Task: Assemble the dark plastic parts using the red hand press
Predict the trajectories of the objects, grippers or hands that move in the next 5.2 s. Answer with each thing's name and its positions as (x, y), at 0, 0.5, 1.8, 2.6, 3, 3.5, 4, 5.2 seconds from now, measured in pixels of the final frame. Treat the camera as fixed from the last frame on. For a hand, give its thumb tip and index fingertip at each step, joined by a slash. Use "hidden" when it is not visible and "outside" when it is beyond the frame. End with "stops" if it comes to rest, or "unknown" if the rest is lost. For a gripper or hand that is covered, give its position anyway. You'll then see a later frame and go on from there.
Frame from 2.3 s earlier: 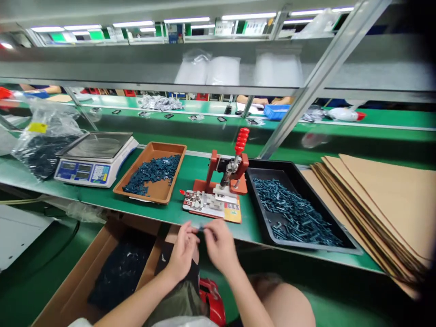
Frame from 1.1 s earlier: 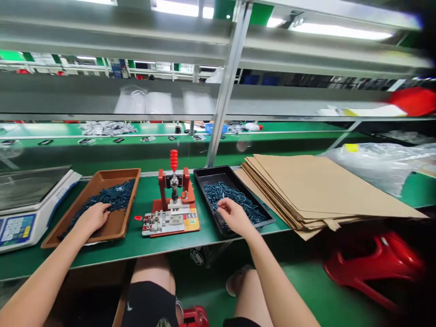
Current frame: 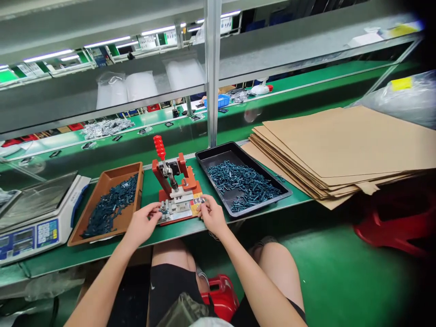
red ribbed press lever: (159, 147) (159, 147) (159, 147) (159, 147) (165, 174) (159, 149) stops
slim dark plastic part: (201, 205) (200, 202) (183, 207) hidden hidden hidden hidden hidden
flat dark plastic part: (162, 209) hidden hidden hidden hidden hidden hidden (174, 270)
left hand: (160, 212)/(161, 208) (177, 204)/(179, 203) (173, 211)/(175, 205) (158, 164)/(146, 148) (185, 189)/(178, 177) (161, 188)/(147, 171) (145, 202)/(155, 201) (170, 267)/(177, 265)
right hand: (201, 205)/(198, 199) (202, 202)/(201, 202) (185, 204)/(179, 200) (187, 202)/(183, 199) (188, 203)/(183, 199) (189, 202)/(182, 198) (186, 202)/(179, 196) (180, 272)/(170, 265)

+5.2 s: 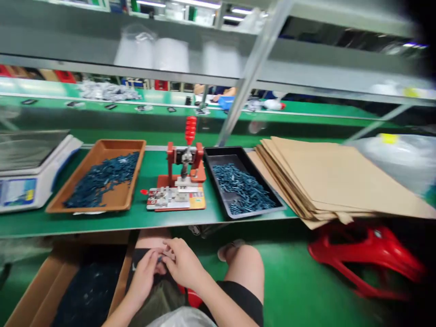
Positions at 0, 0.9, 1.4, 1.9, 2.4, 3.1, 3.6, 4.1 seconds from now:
slim dark plastic part: hidden (229, 188) (201, 201) (203, 203) (204, 198) (202, 197) (201, 197) (187, 197)
flat dark plastic part: hidden hidden (111, 173) (174, 194) (169, 188) (173, 188) hidden hidden
left hand: (160, 250)/(165, 249) (122, 186)/(118, 185) (111, 175)/(112, 170) (175, 192)/(175, 193) (169, 191)/(171, 188) (175, 188)/(177, 188) (180, 191)/(179, 193) (183, 200)/(184, 192)
right hand: (170, 257)/(161, 249) (231, 190)/(227, 193) (203, 203)/(200, 204) (205, 203)/(202, 204) (204, 201)/(203, 196) (208, 200)/(202, 198) (203, 200)/(200, 197) (190, 195)/(188, 192)

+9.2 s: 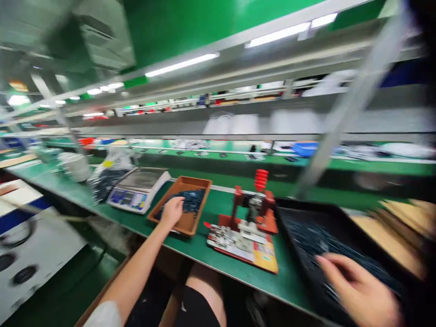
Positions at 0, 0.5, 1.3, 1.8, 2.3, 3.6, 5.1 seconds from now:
slim dark plastic part: (316, 259) (263, 250) (261, 250) (247, 246) (245, 245) hidden hidden
flat dark plastic part: (183, 200) (227, 231) hidden hidden hidden hidden hidden
left hand: (181, 204)/(186, 202) (228, 231)/(228, 229) (242, 239)/(243, 234) (242, 249)/(243, 242) (243, 248)/(241, 245) (275, 186)/(269, 177) (214, 214)/(221, 219)
right hand: (318, 289)/(310, 278) (264, 253)/(262, 250) (265, 253)/(261, 249) (250, 244)/(244, 238) (250, 245)/(245, 241) (254, 245)/(245, 237) unknown

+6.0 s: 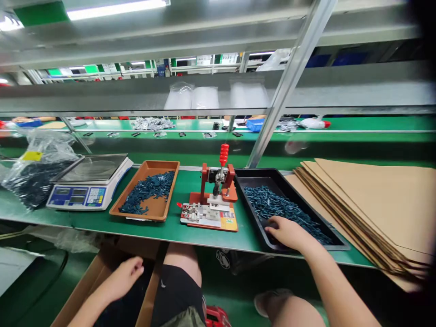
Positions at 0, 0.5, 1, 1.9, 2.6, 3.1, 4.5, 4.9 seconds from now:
slim dark plastic part: hidden (281, 219) (271, 215) (230, 216) (217, 216) (215, 215) hidden hidden
flat dark plastic part: hidden hidden (150, 188) (209, 209) hidden hidden hidden hidden
right hand: (269, 226)/(269, 224) (389, 230)/(388, 222) (273, 213)/(274, 213) (233, 219)/(229, 216) (217, 214)/(214, 208) (218, 213)/(213, 208) (221, 211)/(217, 204) (220, 210)/(216, 206)

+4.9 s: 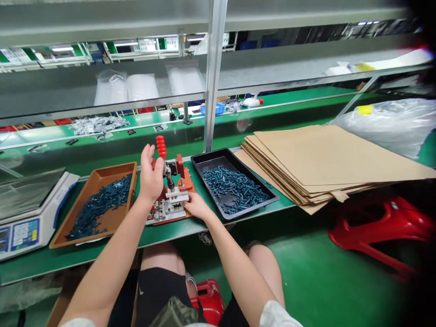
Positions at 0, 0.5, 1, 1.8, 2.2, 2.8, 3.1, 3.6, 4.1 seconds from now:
slim dark plastic part: hidden hidden hidden hidden hidden hidden (216, 191) (190, 210) (191, 209)
flat dark plastic part: hidden hidden hidden hidden hidden hidden (101, 210) (170, 206) (174, 206)
left hand: (159, 163)/(152, 149) (171, 156)/(171, 147) (161, 206)/(156, 196) (159, 259)/(163, 249) (107, 304)/(109, 295) (101, 213)/(93, 226) (100, 211)/(104, 208) (171, 207)/(172, 208) (175, 206)/(176, 201)
right hand: (182, 204)/(177, 201) (185, 204)/(179, 202) (183, 205)/(177, 199) (167, 254)/(160, 258) (219, 202)/(216, 199) (221, 199)/(219, 201) (220, 194)/(215, 188) (193, 212)/(189, 212) (194, 210)/(191, 206)

